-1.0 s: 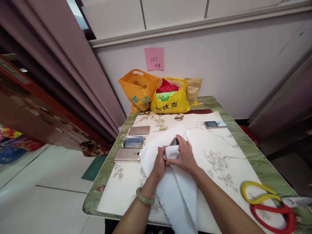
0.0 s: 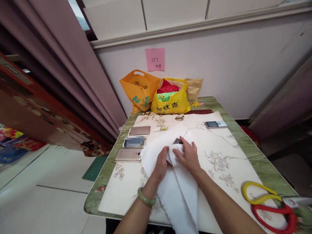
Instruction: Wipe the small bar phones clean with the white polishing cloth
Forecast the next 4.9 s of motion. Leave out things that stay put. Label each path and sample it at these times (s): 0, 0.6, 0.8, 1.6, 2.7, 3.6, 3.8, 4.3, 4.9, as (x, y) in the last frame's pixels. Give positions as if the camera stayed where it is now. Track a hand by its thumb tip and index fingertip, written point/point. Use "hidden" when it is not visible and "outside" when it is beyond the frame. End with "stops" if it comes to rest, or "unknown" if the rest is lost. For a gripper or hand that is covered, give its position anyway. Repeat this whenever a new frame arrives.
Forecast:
white bar phone with keypad: (173, 150) (175, 155) (173, 147) (170, 154) (176, 157) (174, 151) (170, 153) (170, 154) (174, 153)
left hand: (165, 148)/(173, 150) (168, 149)/(177, 153) (163, 147)/(173, 149) (160, 147)/(172, 150) (172, 152)/(178, 153) (174, 155)/(174, 151) stops
right hand: (175, 150)/(181, 137) (184, 142)/(182, 147) (172, 154)/(178, 139) (180, 146)/(179, 142) (183, 143)/(185, 150) (184, 144)/(182, 143) (174, 151)/(172, 151) (173, 152)/(171, 152) (178, 147)/(178, 148)

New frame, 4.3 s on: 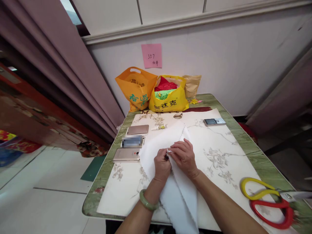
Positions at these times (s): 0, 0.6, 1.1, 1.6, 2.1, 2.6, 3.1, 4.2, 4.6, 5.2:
white bar phone with keypad: (169, 153) (172, 151) (171, 153) (173, 150) (171, 147) (169, 146) (173, 155) (170, 156) (169, 155) (171, 153)
left hand: (170, 155)/(172, 151) (171, 155)/(172, 150) (170, 156)/(172, 151) (173, 154)/(172, 150) (170, 152)/(168, 149) (168, 151)/(166, 149) (172, 158)/(174, 154) (169, 158)/(171, 156) stops
right hand: (171, 151)/(170, 151) (177, 146)/(177, 147) (175, 148)/(175, 148) (184, 141)/(187, 141) (188, 139)/(188, 143) (189, 141)/(190, 145) (179, 142)/(183, 137) (174, 141)/(179, 143) (173, 149)/(171, 144) (173, 156)/(172, 142)

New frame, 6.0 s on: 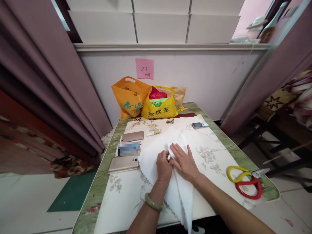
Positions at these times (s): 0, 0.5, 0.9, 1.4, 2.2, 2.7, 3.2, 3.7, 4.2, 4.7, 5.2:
white bar phone with keypad: (169, 157) (173, 151) (175, 154) (172, 154) (171, 154) (172, 153) (172, 152) (169, 159) (167, 157) (171, 156) (172, 155)
left hand: (169, 158)/(170, 157) (169, 157)/(171, 151) (174, 159)/(167, 147) (174, 159)/(167, 148) (173, 160)/(167, 149) (172, 159)/(169, 152) (173, 157)/(167, 149) (172, 161)/(170, 153) (171, 160)/(167, 149) (172, 160)/(168, 149) (173, 159)/(170, 150)
right hand: (172, 162)/(170, 147) (186, 146)/(184, 143) (185, 148)/(181, 145) (176, 156)/(173, 147) (176, 160)/(173, 148) (177, 154)/(175, 145) (186, 150)/(182, 145) (175, 163)/(169, 155) (175, 161)/(168, 153) (178, 157)/(173, 148) (180, 153)/(177, 143)

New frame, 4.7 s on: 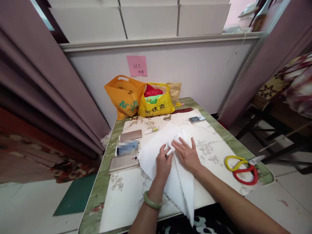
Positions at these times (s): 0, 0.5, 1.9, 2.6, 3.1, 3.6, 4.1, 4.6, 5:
white bar phone with keypad: (170, 151) (170, 151) (169, 152) (170, 151) (170, 151) (170, 149) (163, 156) (161, 156) (165, 153)
left hand: (171, 156)/(166, 145) (171, 155)/(168, 146) (171, 156)/(168, 146) (170, 156)/(169, 148) (171, 156)/(170, 148) (173, 154)/(171, 149) (165, 153)/(163, 150) (157, 149)/(166, 148) (159, 150)/(165, 146)
right hand: (176, 152)/(171, 144) (178, 148)/(174, 139) (180, 150)/(172, 142) (178, 150)/(171, 144) (179, 148)/(173, 138) (180, 146)/(178, 142) (172, 156)/(169, 148) (161, 171)/(162, 151) (166, 163)/(168, 146)

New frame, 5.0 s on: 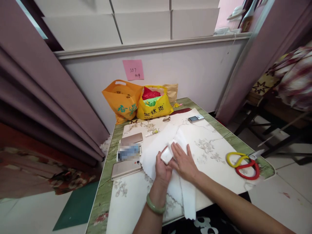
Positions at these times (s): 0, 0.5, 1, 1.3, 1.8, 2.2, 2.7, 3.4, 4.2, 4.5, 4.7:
white bar phone with keypad: (168, 153) (164, 159) (167, 152) (167, 153) (173, 151) (170, 150) (170, 150) (173, 155) (169, 152) stops
left hand: (162, 151)/(168, 147) (162, 152)/(167, 151) (161, 153)/(164, 147) (161, 154)/(164, 148) (173, 154)/(170, 145) (164, 149)/(168, 145) (161, 150)/(168, 147) (169, 151)/(171, 147) (168, 151)/(166, 145) stops
right hand: (169, 163)/(170, 146) (168, 174)/(167, 154) (181, 151)/(179, 150) (187, 147)/(185, 144) (183, 150)/(179, 149) (174, 152)/(177, 151) (171, 155)/(173, 155) (174, 145)/(175, 147) (173, 162)/(173, 161) (179, 161)/(175, 160) (184, 152)/(183, 151)

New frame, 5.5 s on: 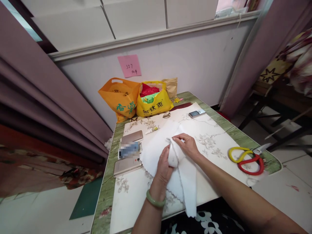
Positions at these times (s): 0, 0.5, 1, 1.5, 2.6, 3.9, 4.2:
left hand: (169, 148)/(171, 145) (170, 149)/(172, 145) (166, 148)/(168, 145) (167, 149)/(168, 146) (167, 148)/(169, 145) (162, 148)/(170, 145) (160, 149)/(169, 145)
right hand: (174, 139)/(173, 140) (178, 140)/(176, 141) (176, 146)/(174, 144) (170, 151)/(169, 151) (173, 154)/(171, 155) (170, 162)/(170, 145) (175, 186)/(169, 161)

